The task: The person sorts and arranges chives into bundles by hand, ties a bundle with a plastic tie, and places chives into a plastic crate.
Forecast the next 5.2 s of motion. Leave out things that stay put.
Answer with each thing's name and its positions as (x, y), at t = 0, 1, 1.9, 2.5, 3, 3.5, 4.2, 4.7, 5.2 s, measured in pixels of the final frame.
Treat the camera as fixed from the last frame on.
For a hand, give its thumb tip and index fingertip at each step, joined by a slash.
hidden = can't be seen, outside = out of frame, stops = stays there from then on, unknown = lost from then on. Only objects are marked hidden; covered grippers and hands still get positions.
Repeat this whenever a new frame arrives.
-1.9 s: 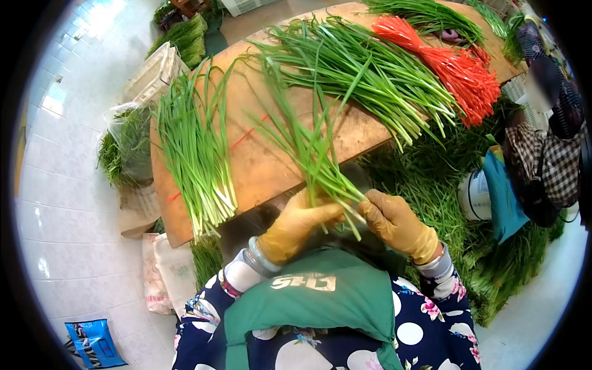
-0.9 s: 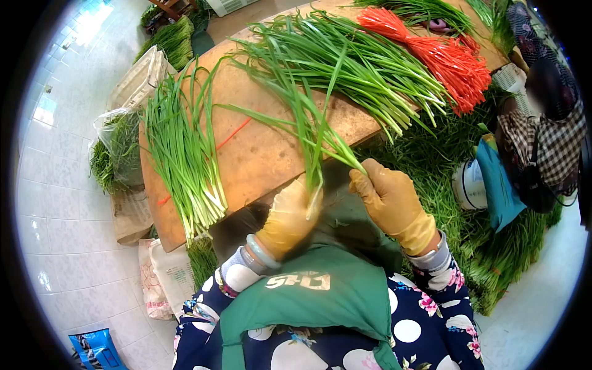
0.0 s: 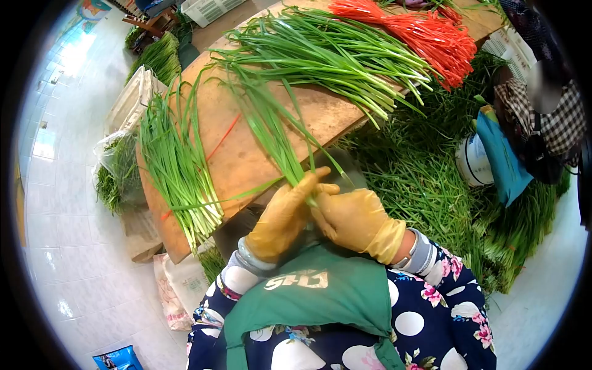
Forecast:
bunch of green chives: (276, 139) (218, 116) (307, 140) (297, 140) (263, 135) (207, 152) (244, 150) (222, 152) (214, 160)
left hand: (310, 180)/(327, 172) (212, 84)/(274, 49) (330, 160)/(346, 155) (324, 159)/(342, 158) (303, 165)/(314, 173) (233, 153)/(252, 143) (282, 172)/(305, 171) (244, 157)/(259, 159) (243, 170)/(263, 162)
right hand: (316, 211)/(330, 208) (418, 184)/(420, 177) (393, 182)/(383, 168) (368, 206)/(373, 197) (324, 214)/(324, 191) (367, 93)/(381, 93) (324, 214)/(332, 228) (371, 112)/(383, 107) (362, 113)/(370, 109)

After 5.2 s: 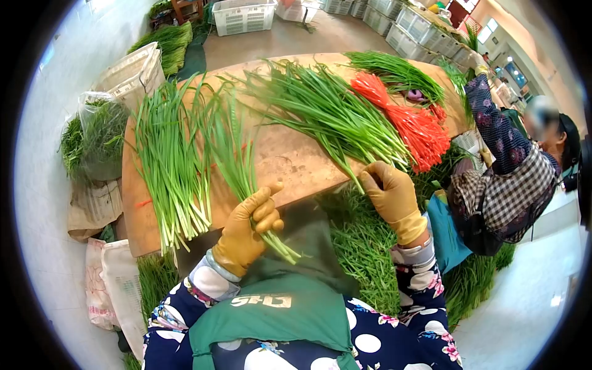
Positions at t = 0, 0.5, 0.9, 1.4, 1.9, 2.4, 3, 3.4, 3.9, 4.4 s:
bunch of green chives: (237, 171) (259, 171) (210, 134) (242, 150) (256, 154) (282, 165) (244, 150) (263, 153) (287, 167) (272, 110)
left hand: (263, 189)/(279, 189) (285, 196)/(304, 193) (221, 139)/(256, 114) (263, 174)/(282, 166) (277, 182)/(292, 180) (305, 186)/(326, 185) (259, 170)/(281, 163) (281, 173)/(298, 171) (315, 202)/(327, 200) (246, 139)/(295, 89)
right hand: (363, 176)/(368, 175) (330, 212)/(333, 204) (355, 215)/(358, 211) (362, 255)/(363, 252) (374, 174)/(375, 171) (335, 241)/(333, 228) (340, 210)/(346, 206) (383, 178)/(381, 173) (329, 253)/(341, 251) (360, 180)/(364, 179)

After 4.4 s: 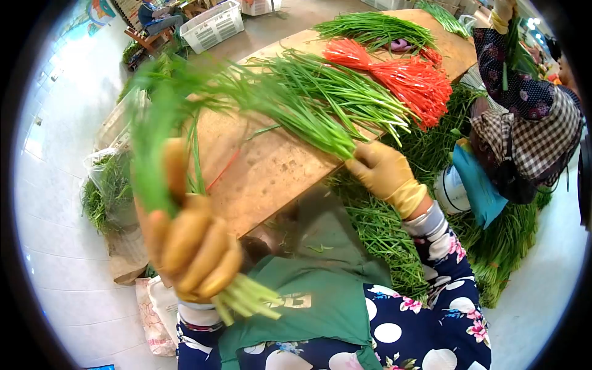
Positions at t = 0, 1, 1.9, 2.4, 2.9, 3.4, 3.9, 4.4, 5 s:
bunch of green chives: (162, 166) (256, 180) (267, 177) (246, 170) (270, 170) (258, 168) (247, 170) (216, 157) (254, 172)
left hand: (148, 207)/(182, 129) (291, 203)/(299, 194) (303, 206)/(306, 197) (264, 189)/(287, 180) (307, 204)/(315, 190) (291, 200)/(305, 186) (289, 196)/(304, 187) (246, 180)/(258, 167) (296, 203)/(304, 194)
right hand: (351, 163)/(358, 159) (351, 223)/(345, 230) (327, 224)/(332, 223) (374, 167)/(377, 155) (331, 224)/(335, 225) (390, 193)/(396, 187) (341, 173)/(342, 177) (380, 179)/(383, 172) (341, 211)/(340, 200)

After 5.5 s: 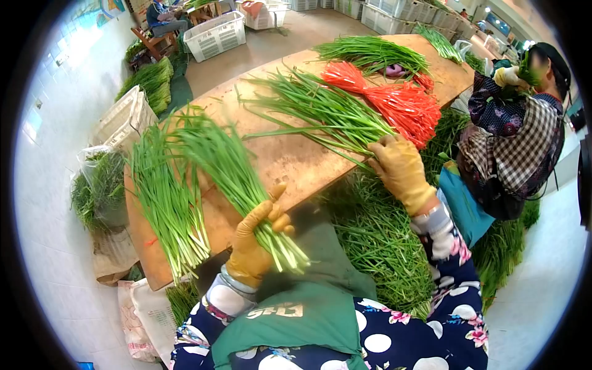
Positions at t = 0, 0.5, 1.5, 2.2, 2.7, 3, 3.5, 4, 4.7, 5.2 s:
bunch of green chives: (233, 180) (260, 177) (251, 194) (244, 183) (265, 190) (258, 191) (252, 195) (214, 202) (160, 193) (165, 188)
left hand: (265, 204)/(284, 188) (283, 207)/(299, 191) (290, 233)/(297, 216) (274, 218)/(286, 204) (301, 222)/(307, 213) (302, 224)/(308, 219) (292, 224)/(298, 212) (238, 231)/(252, 205) (181, 239)/(198, 184) (186, 268)/(209, 206)
right hand: (372, 160)/(374, 150) (313, 251)/(315, 243) (308, 253)/(313, 255) (377, 164)/(387, 164) (324, 247)/(324, 237) (334, 238)/(335, 240) (327, 235)/(324, 235) (335, 262)/(340, 258) (357, 189)/(364, 187) (247, 156)/(240, 143)

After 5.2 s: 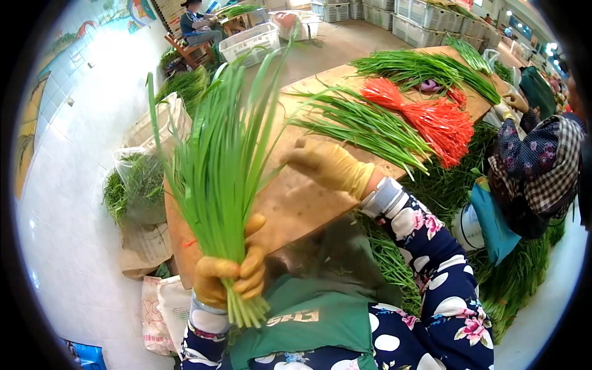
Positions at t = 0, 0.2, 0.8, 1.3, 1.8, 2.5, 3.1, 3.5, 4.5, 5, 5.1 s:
bunch of green chives: (219, 194) (236, 203) (222, 187) (224, 168) (271, 179) (290, 194) (272, 196) (275, 193) (273, 198) (280, 196) (267, 195)
left hand: (234, 269)/(260, 213) (243, 275)/(273, 234) (231, 244)/(256, 199) (246, 199)/(262, 156) (292, 201)/(303, 189) (319, 220)/(331, 214) (303, 224)/(308, 213) (311, 224)/(316, 214) (302, 224)/(311, 207) (313, 223)/(320, 213) (301, 218)/(305, 206)
right hand: (294, 169)/(287, 155) (332, 121)/(328, 128) (466, 224)/(453, 222) (441, 188)/(443, 179) (426, 139)/(425, 160) (350, 261)/(363, 265) (397, 193)/(399, 187) (398, 189)/(395, 179) (379, 190)/(390, 189) (348, 261)/(351, 257) (360, 258)/(363, 254)

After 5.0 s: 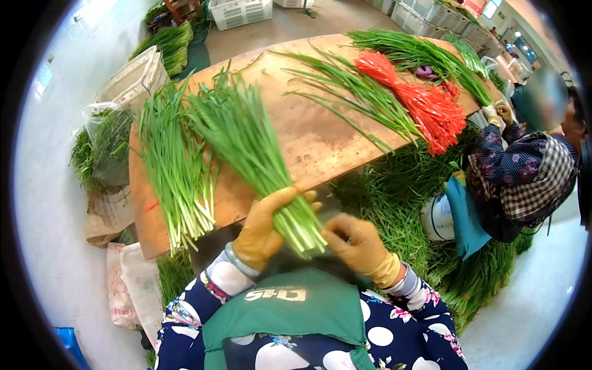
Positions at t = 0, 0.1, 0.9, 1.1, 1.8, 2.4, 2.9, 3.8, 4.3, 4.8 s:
bunch of green chives: (256, 157) (242, 154) (256, 141) (250, 139) (270, 160) (264, 157) (345, 146) (185, 111) (182, 166) (176, 168)
loose pile of unsorted chives: (365, 92) (365, 92) (377, 96) (371, 93) (365, 95) stops
left hand: (292, 191)/(299, 181) (278, 184)/(284, 172) (282, 192)/(285, 178) (276, 190)/(279, 176) (302, 201)/(315, 189) (304, 199)/(309, 195) (324, 248)/(320, 200) (197, 141)/(216, 125) (182, 165)/(150, 144) (179, 163)/(152, 146)
right hand: (326, 238)/(329, 233) (339, 236)/(342, 231) (413, 150)/(416, 145) (405, 139)/(412, 140) (331, 231)/(326, 235) (367, 243)/(377, 245) (334, 169)/(300, 135) (162, 71)/(166, 78) (162, 133)/(174, 127) (203, 165)/(221, 165)

